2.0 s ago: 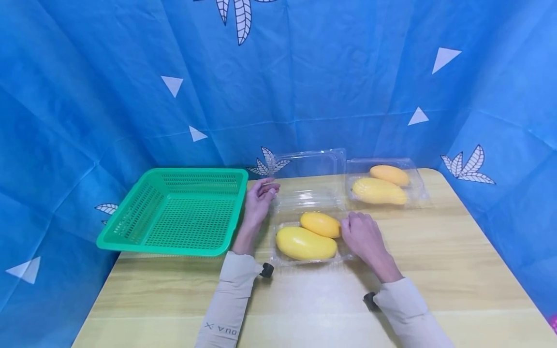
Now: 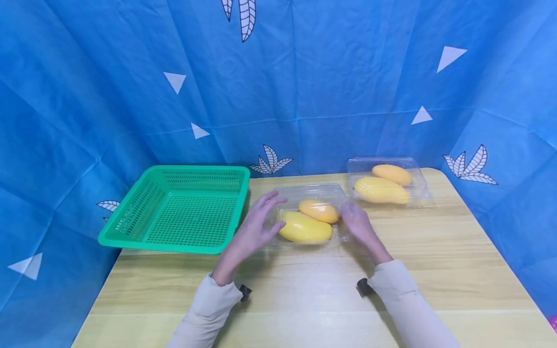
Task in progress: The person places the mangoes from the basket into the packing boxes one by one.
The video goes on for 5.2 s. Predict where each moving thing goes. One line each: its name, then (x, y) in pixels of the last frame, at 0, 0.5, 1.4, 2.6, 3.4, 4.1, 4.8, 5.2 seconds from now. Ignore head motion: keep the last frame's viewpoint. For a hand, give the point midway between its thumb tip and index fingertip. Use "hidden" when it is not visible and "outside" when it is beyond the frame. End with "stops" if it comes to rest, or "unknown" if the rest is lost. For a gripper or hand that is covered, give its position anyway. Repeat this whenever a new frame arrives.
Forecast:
left hand: (282, 212) (281, 220) (279, 226) (303, 236) (328, 246) (334, 236) (335, 231) (337, 230)
right hand: (341, 205) (340, 205) (343, 209) (343, 224) stops

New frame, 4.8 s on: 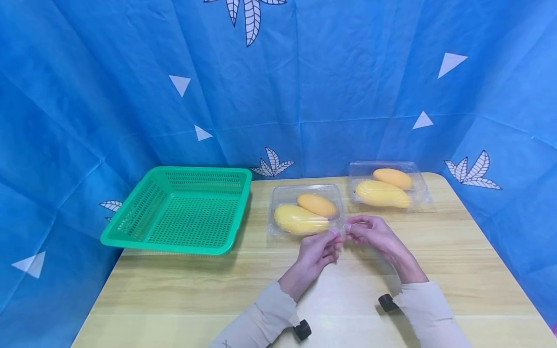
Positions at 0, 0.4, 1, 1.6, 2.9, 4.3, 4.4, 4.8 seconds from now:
left hand: (336, 234) (338, 232) (340, 231) (343, 230) (340, 236) (286, 232) (281, 228) (273, 214)

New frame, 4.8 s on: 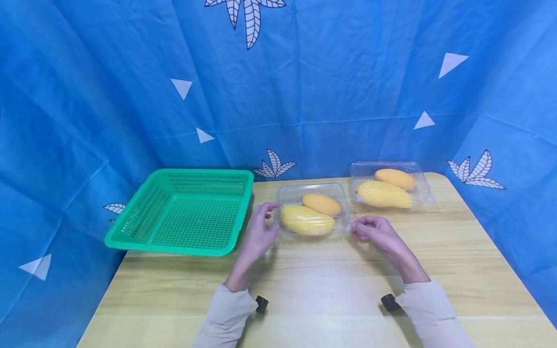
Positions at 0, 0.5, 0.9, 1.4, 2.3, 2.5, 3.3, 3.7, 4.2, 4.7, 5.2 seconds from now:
right hand: (349, 227) (350, 227) (351, 224) (358, 215) (335, 222) (330, 226) (304, 246) (292, 243) (286, 236) (282, 233) (281, 232)

